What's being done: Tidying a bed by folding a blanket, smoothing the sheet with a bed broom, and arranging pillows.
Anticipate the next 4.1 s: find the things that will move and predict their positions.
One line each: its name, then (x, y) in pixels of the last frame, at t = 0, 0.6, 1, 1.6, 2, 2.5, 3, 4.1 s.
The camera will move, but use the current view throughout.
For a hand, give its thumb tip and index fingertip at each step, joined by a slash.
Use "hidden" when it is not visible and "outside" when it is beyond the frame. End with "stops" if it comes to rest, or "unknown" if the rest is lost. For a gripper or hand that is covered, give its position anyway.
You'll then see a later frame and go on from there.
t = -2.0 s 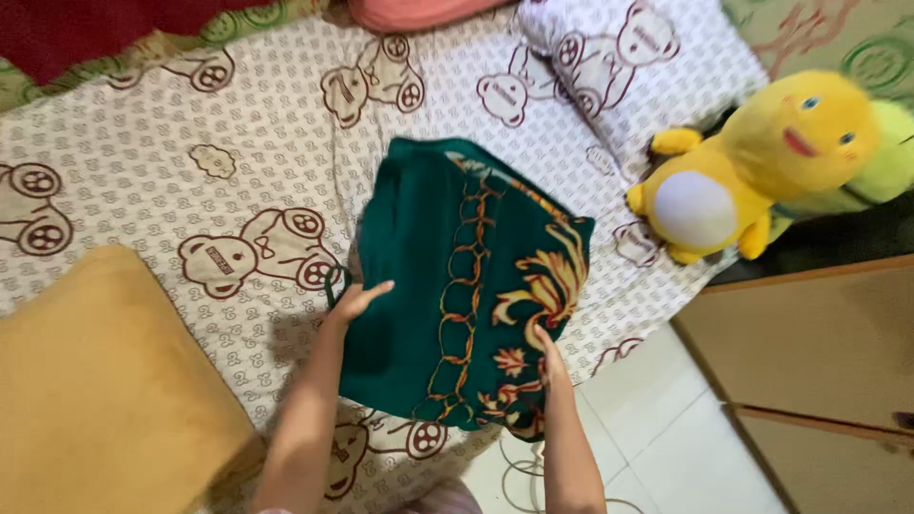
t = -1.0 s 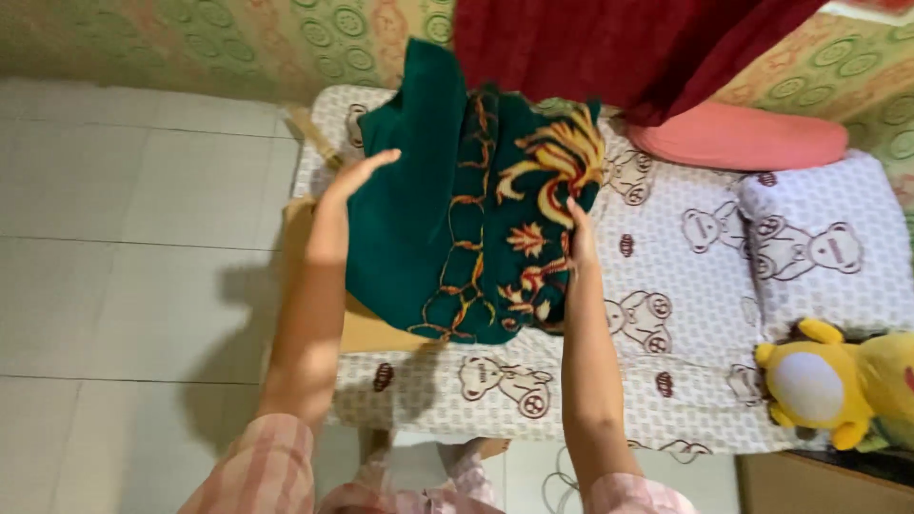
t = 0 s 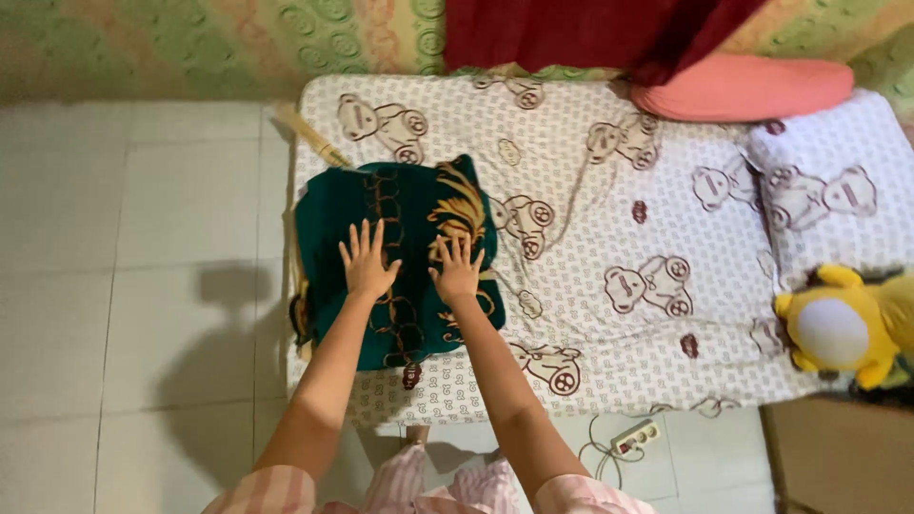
white power strip: (636, 437) (636, 437) (636, 437) (636, 437) (636, 437) (617, 408) (657, 419) outside
left hand: (400, 261)/(380, 217) (550, 333)/(566, 294) (613, 391)/(633, 356) (624, 391)/(637, 365) (612, 404)/(633, 389) (602, 407)/(623, 396) (613, 412)/(632, 399) outside
right hand: (428, 269)/(438, 233) (555, 342)/(585, 318) (639, 427)/(673, 413) (624, 425)/(649, 418) (602, 418)/(621, 413) (581, 419)/(589, 415) (627, 425)/(628, 418) outside

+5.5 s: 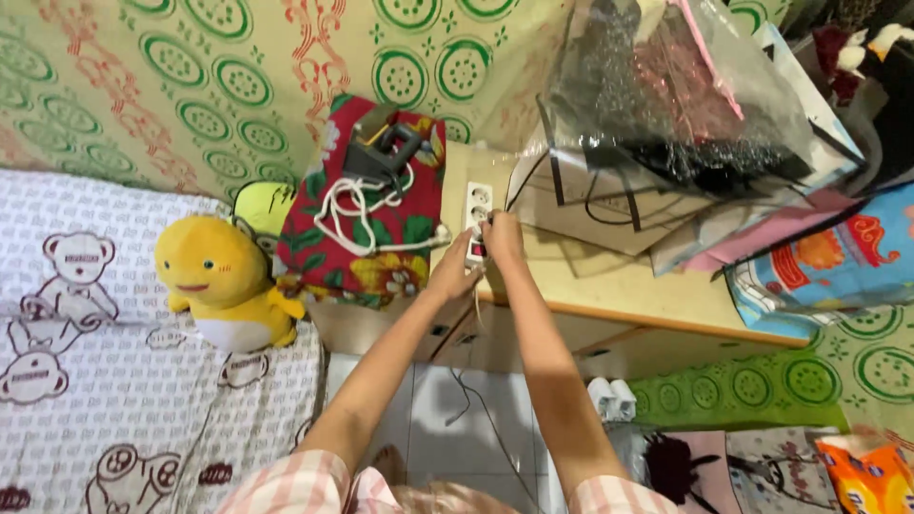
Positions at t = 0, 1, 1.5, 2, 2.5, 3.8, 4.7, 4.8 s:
white teddy bear print bed sheet: (136, 421) (136, 421) (136, 421) (136, 421) (136, 421) outside outside outside
left hand: (482, 268)/(470, 224) (435, 275)/(415, 236) (305, 456)/(261, 442) outside outside outside outside outside
right hand: (481, 220)/(490, 213) (432, 246)/(446, 213) (309, 444)/(283, 424) outside outside outside (352, 477)/(327, 494) (358, 472)/(333, 490)

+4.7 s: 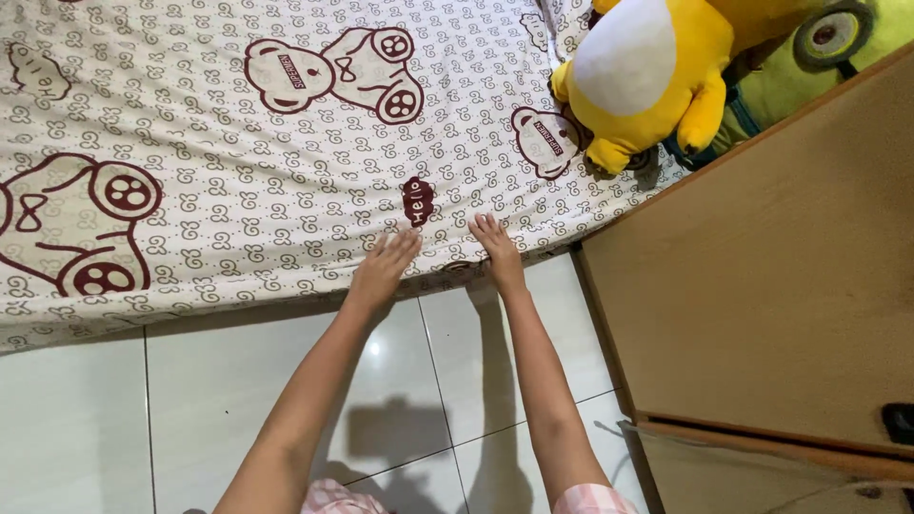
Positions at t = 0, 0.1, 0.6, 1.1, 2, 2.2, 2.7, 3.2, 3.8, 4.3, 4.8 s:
white teddy bear print bed sheet: (300, 157) (296, 158) (288, 166) (280, 178) (287, 184) (288, 186) (293, 205) (298, 200) (302, 205) (316, 195) (322, 189)
left hand: (386, 274)/(417, 235) (390, 283)/(422, 253) (397, 300)/(424, 274) (408, 288)/(419, 255) (404, 314)/(407, 280) (400, 321)/(410, 287) (387, 332)/(411, 309) (426, 320)/(402, 287) (415, 318)/(391, 288) (405, 308)/(386, 288) (421, 314)/(401, 286)
right hand: (486, 256)/(467, 220) (495, 263)/(471, 229) (496, 284)/(476, 255) (458, 271)/(462, 245) (424, 283)/(423, 270) (429, 304)/(431, 297) (442, 327)/(440, 314) (431, 291)/(437, 270) (438, 282)/(445, 276) (466, 276)/(473, 273) (467, 262)/(473, 245)

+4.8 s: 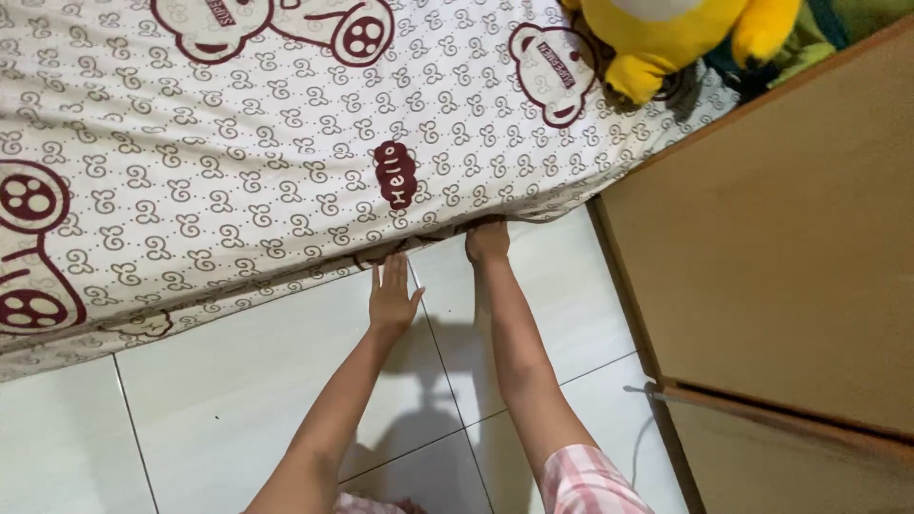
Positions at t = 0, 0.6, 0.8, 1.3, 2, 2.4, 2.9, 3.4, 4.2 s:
white teddy bear print bed sheet: (278, 150) (341, 123) (348, 117) (345, 109) (340, 103) (343, 99) (312, 123) (282, 128) (305, 117)
left hand: (422, 286)/(398, 255) (463, 251)/(444, 228) (462, 255)/(442, 230) (459, 259)/(439, 231) (459, 258)/(433, 227) (453, 259)/(431, 228) (442, 259)/(411, 233) (418, 270)/(392, 244) (392, 261)/(357, 241)
right hand: (473, 224)/(480, 204) (542, 212)/(544, 198) (533, 204)/(543, 184) (527, 205)/(533, 184) (548, 188)/(560, 174) (555, 181)/(567, 169) (473, 227)/(477, 217) (462, 226)/(461, 217) (503, 203)/(511, 183)

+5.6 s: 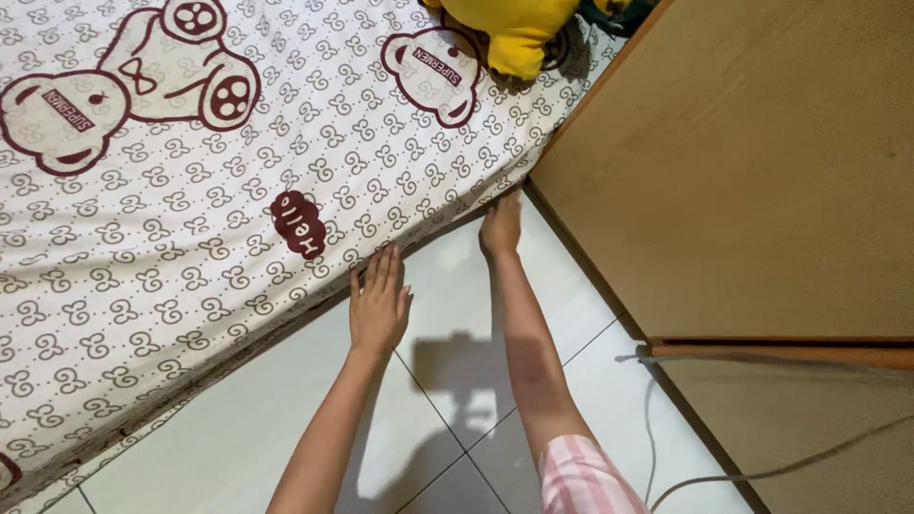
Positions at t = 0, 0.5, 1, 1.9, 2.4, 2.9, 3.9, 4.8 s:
white teddy bear print bed sheet: (221, 186) (227, 181) (162, 158) (162, 158) (162, 158) (162, 158) outside outside
left hand: (408, 289)/(394, 248) (406, 290)/(390, 252) (380, 305)/(381, 270) (283, 297)/(258, 253) (226, 271)/(186, 224) (223, 288)/(181, 218) (204, 354)/(206, 321) (224, 397)/(191, 368)
right hand: (494, 209)/(504, 181) (482, 180)/(494, 163) (492, 214)/(516, 187) (342, 216)/(328, 184) (272, 218)/(265, 175) (264, 277)/(252, 222) (278, 308)/(245, 288) (243, 354)/(249, 346)

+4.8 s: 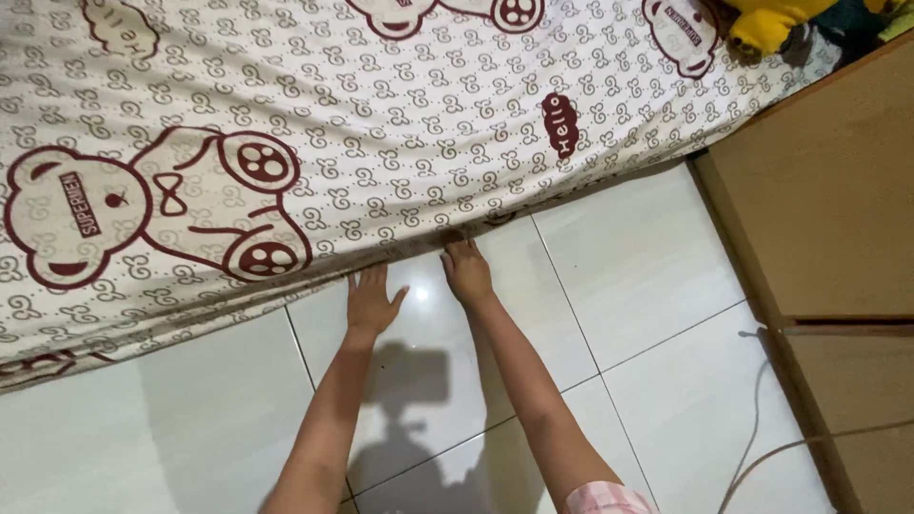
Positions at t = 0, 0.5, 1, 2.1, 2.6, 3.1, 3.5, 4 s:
white teddy bear print bed sheet: (328, 128) (327, 126) (340, 127) (333, 122) (329, 120) (340, 105) (376, 101) (365, 82)
left hand: (409, 288)/(383, 259) (398, 278)/(377, 251) (389, 261)/(363, 249) (365, 280)/(340, 257) (341, 265)/(325, 260) (456, 223)/(472, 190) (483, 191)/(488, 146) (482, 191)/(486, 138)
right hand: (443, 253)/(445, 249) (432, 236)/(435, 220) (480, 222)/(485, 211) (426, 248)/(432, 230) (410, 225)/(408, 214) (522, 210)/(540, 189) (529, 177)/(537, 159) (518, 204)/(536, 181)

